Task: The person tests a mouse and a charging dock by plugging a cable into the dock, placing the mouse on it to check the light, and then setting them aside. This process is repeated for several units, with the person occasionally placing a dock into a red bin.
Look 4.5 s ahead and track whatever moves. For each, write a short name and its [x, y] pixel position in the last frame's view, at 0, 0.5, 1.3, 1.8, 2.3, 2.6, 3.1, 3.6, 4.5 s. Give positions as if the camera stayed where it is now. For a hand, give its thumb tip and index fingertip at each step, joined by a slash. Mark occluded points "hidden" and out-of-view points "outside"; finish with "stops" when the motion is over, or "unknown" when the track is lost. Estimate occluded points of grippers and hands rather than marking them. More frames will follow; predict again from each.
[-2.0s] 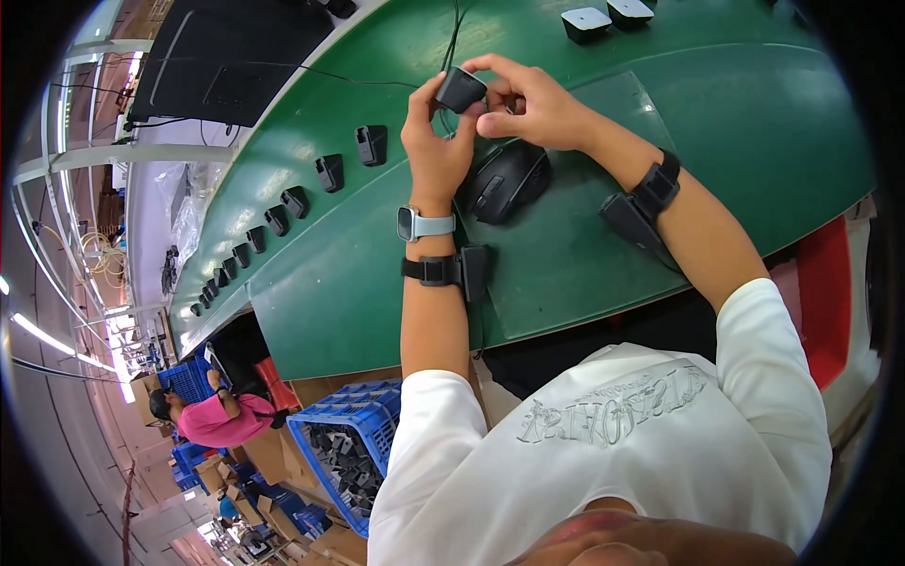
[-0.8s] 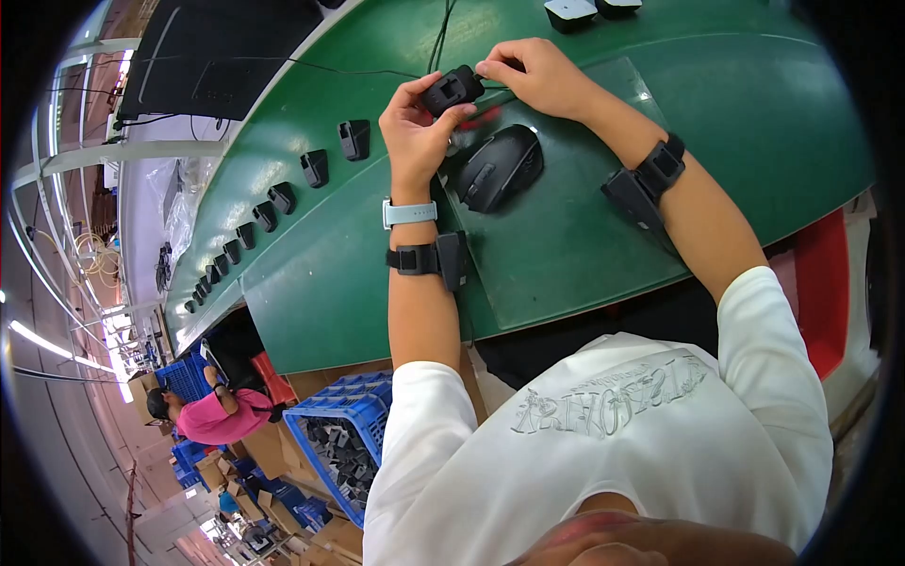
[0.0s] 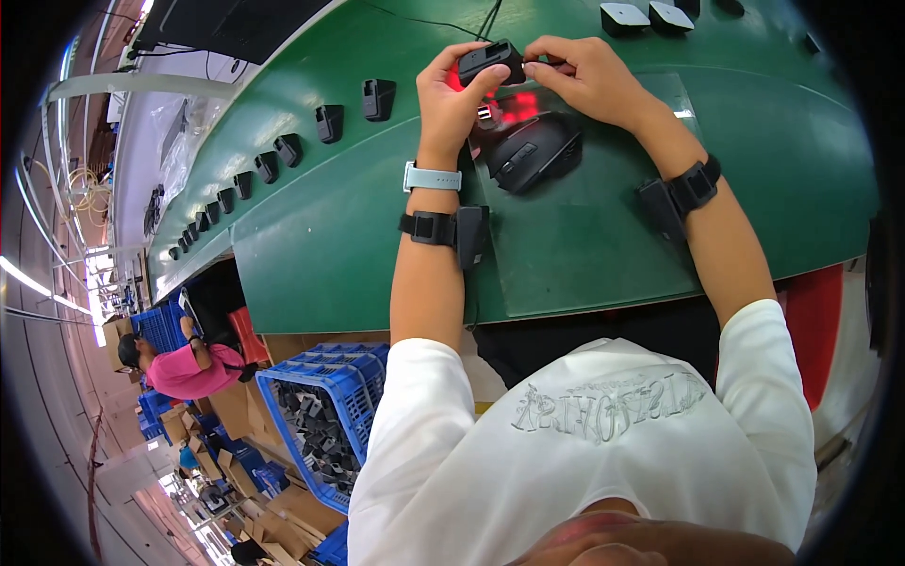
black charging dock with white base: [489, 64] [444, 50] [871, 330] [755, 320] [744, 317] hidden hidden hidden hidden
black charging dock with white base: [624, 18] [624, 18] [624, 18] [624, 18] [624, 18] [624, 18] [619, 21] [571, 35] [502, 46]
thin black charging cable: [450, 24] [492, 40] [523, 47] [523, 47] [523, 47] [523, 47] [523, 47] [523, 47] [536, 43]
left hand: [506, 70]/[488, 48] [451, 50]/[436, 39] [420, 49]/[432, 41] [372, 51]/[399, 47] [374, 57]/[395, 54] [461, 51]/[465, 51] [520, 54]/[515, 53] [551, 70]/[508, 14] [528, 57]/[487, 33]
right hand: [533, 70]/[530, 59] [537, 61]/[531, 31] unknown

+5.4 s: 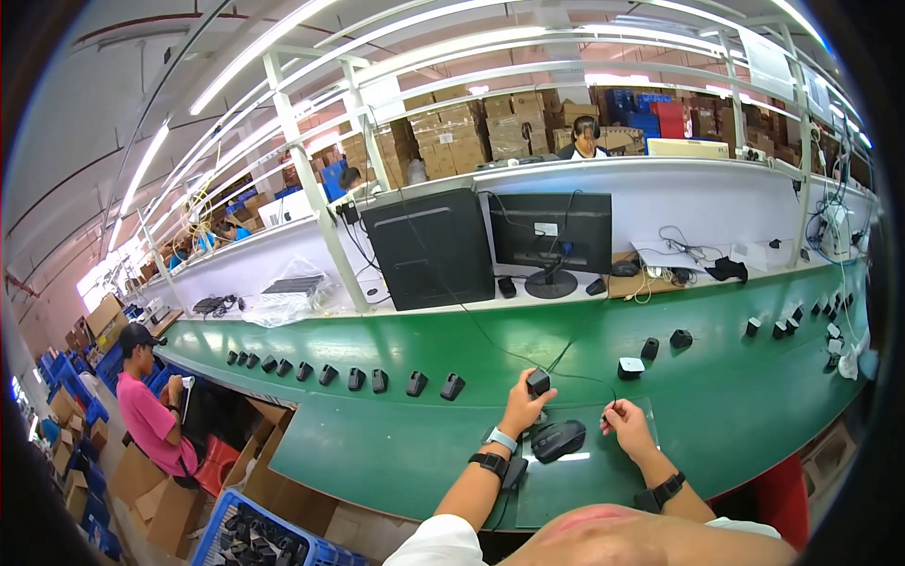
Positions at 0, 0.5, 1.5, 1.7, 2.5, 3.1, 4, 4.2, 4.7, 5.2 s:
black charging dock with white base: [539, 382] [546, 399] [552, 400] [553, 396] [561, 400] [519, 377] [552, 392] stops
black wireless mouse: [559, 440] [559, 440] [559, 440] [559, 440] [559, 440] [567, 438] [589, 380] [589, 379] [590, 379] [598, 378]
thin black charging cable: [568, 376] [567, 342] [567, 342] [567, 341] [557, 360] [495, 345] [502, 365] [508, 366] stops
left hand: [555, 391]/[538, 371] [551, 412]/[552, 388] [557, 410]/[554, 384] [565, 405]/[556, 382] [567, 407]/[568, 382] [548, 380]/[528, 371] [558, 399]/[544, 381] [559, 402]/[549, 386] [564, 402]/[558, 380] [562, 395]/[556, 376]
right hand: [607, 410]/[606, 414] [590, 372]/[589, 375] [590, 381]/[592, 381] [588, 380]/[589, 380] [583, 390]/[587, 387] [577, 452]/[558, 424] [591, 395]/[593, 357] [588, 398]/[591, 359] [591, 399]/[594, 361] [602, 387]/[602, 355]

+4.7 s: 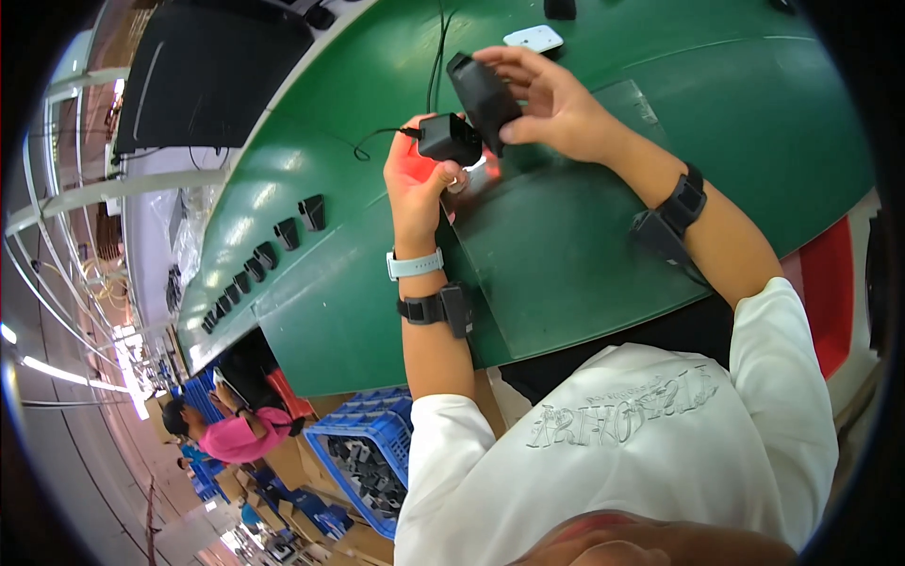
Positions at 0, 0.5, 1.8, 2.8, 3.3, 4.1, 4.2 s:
black charging dock with white base: [450, 139] [440, 141] [455, 160] [463, 161] [411, 143] [439, 145] [440, 147]
black wireless mouse: [485, 99] [496, 96] [473, 125] [477, 123] [521, 180] [532, 186] [532, 186]
thin black charging cable: [362, 143] [356, 139] [376, 161] [375, 158] [368, 137] [482, 58] [484, 57]
left hand: [463, 156]/[435, 117] [444, 158]/[429, 112] [489, 167]/[469, 125] [484, 165]/[475, 131] [389, 140]/[418, 99] [482, 125]/[458, 111] [488, 128]/[466, 114]
right hand: [506, 136]/[475, 61] [514, 115]/[485, 46] [506, 153]/[473, 92] [498, 162]/[476, 92] [558, 182]/[505, 157] [522, 108]/[505, 83] [520, 108]/[503, 84]

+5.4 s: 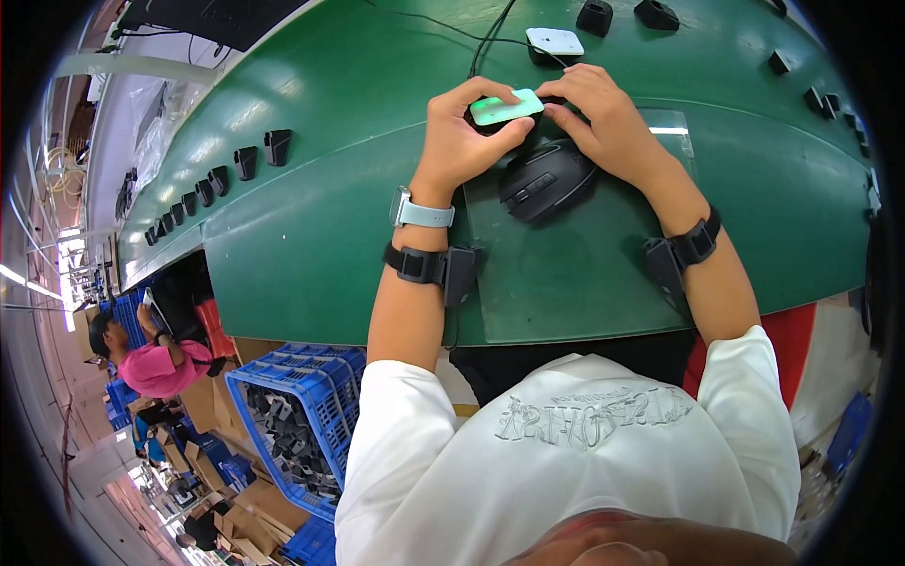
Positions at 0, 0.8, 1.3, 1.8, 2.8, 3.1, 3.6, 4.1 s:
black charging dock with white base: [506, 109] [508, 111] [465, 71] [394, 92] [304, 131] stops
black charging dock with white base: [554, 47] [554, 47] [554, 47] [554, 47] [530, 82] [523, 93] [451, 56] [496, 59]
black wireless mouse: [549, 180] [549, 180] [549, 180] [549, 180] [549, 180] [549, 180] [549, 181] [580, 62]
thin black charging cable: [495, 40] [482, 44] [466, 33] [481, 54] [485, 31] [489, 32] [408, 11] [402, 16]
left hand: [529, 124]/[516, 101] [528, 132]/[520, 103] [486, 85]/[455, 63] [333, 89]/[300, 91] [506, 115]/[500, 64] [520, 119]/[520, 74] [449, 52]/[461, 48] [474, 55]/[482, 43]
right hand: [553, 110]/[545, 93] [554, 117]/[549, 105] [560, 94]/[556, 83] [539, 97]/[539, 106] [551, 90]/[555, 100] [552, 98]/[556, 102] [575, 202]/[531, 139] [597, 81]/[560, 44]

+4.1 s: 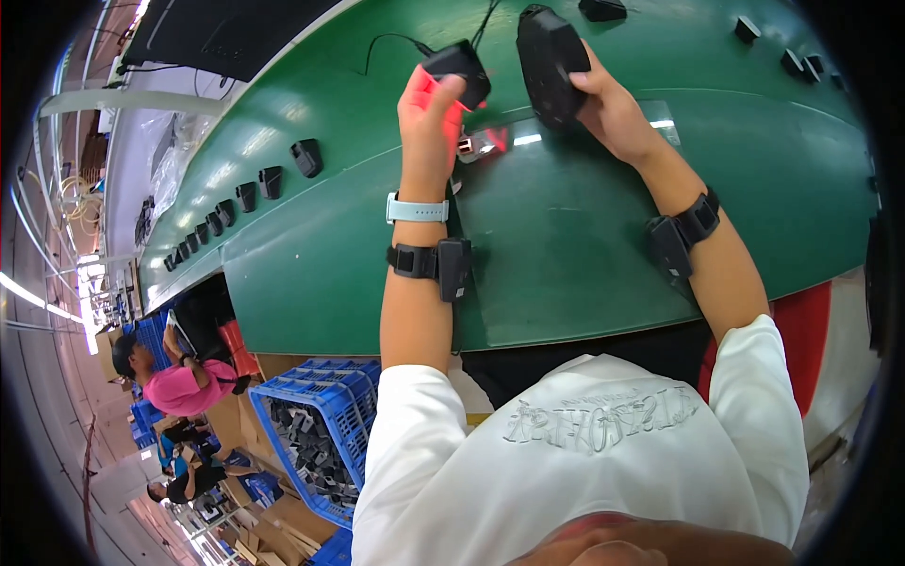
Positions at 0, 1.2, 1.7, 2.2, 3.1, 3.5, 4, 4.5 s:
black charging dock with white base: [458, 74] [487, 117] [452, 67] [483, 96] [501, 99] [502, 95] [400, 87] [393, 97]
black wireless mouse: [552, 64] [512, 89] [559, 129] [551, 171] stops
thin black charging cable: [375, 42] [391, 101] [434, 67] [479, 37] [465, 48] [458, 41] [484, 64] [549, 55]
left hand: [447, 72]/[455, 58] [512, 137]/[502, 97] [465, 66]/[468, 53] [520, 88]/[510, 80] [518, 110]/[509, 90] [517, 109]/[511, 84] [395, 79]/[389, 97] [517, 35]/[484, 24]
right hand: [569, 81]/[532, 49] [530, 128]/[527, 56] [586, 154]/[544, 100] [562, 96]/[556, 75] [547, 98]/[545, 86] [545, 95]/[543, 89] [547, 89]/[556, 87] [568, 57]/[565, 64]

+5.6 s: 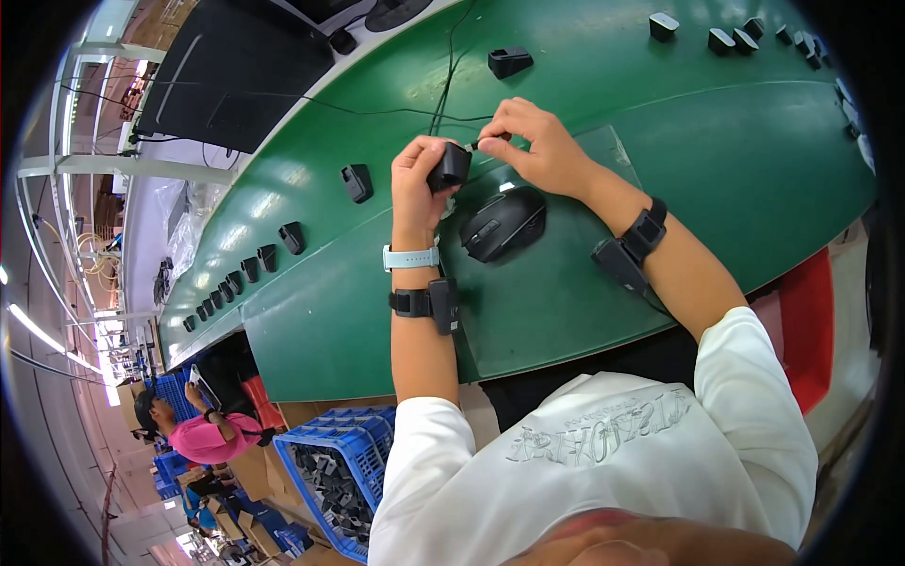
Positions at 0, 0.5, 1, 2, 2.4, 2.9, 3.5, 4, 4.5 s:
black charging dock with white base: [450, 166] [454, 170] [457, 169] [444, 139] [467, 139] [468, 141] [463, 142] [466, 146] [470, 147]
black wireless mouse: [503, 224] [503, 224] [503, 224] [502, 96] [492, 108] [491, 117] [517, 216] stops
thin black charging cable: [421, 113] [430, 100] [427, 107] [371, 111] [392, 141] [398, 138] [439, 91] [424, 106] [425, 106]
left hand: [430, 136]/[444, 149] [445, 135]/[446, 154] [445, 139]/[452, 149] [449, 137]/[432, 109] [490, 150]/[464, 116] [486, 152]/[459, 120] [481, 132]/[472, 126] [483, 141]/[472, 132] [483, 141]/[472, 135]
right hand: [485, 149]/[487, 142] [485, 154]/[488, 145] [485, 155]/[489, 148] [514, 110]/[497, 77] [500, 134]/[493, 82] [500, 153]/[494, 90] [519, 188]/[502, 164] [504, 126]/[497, 112] [504, 129]/[496, 115]

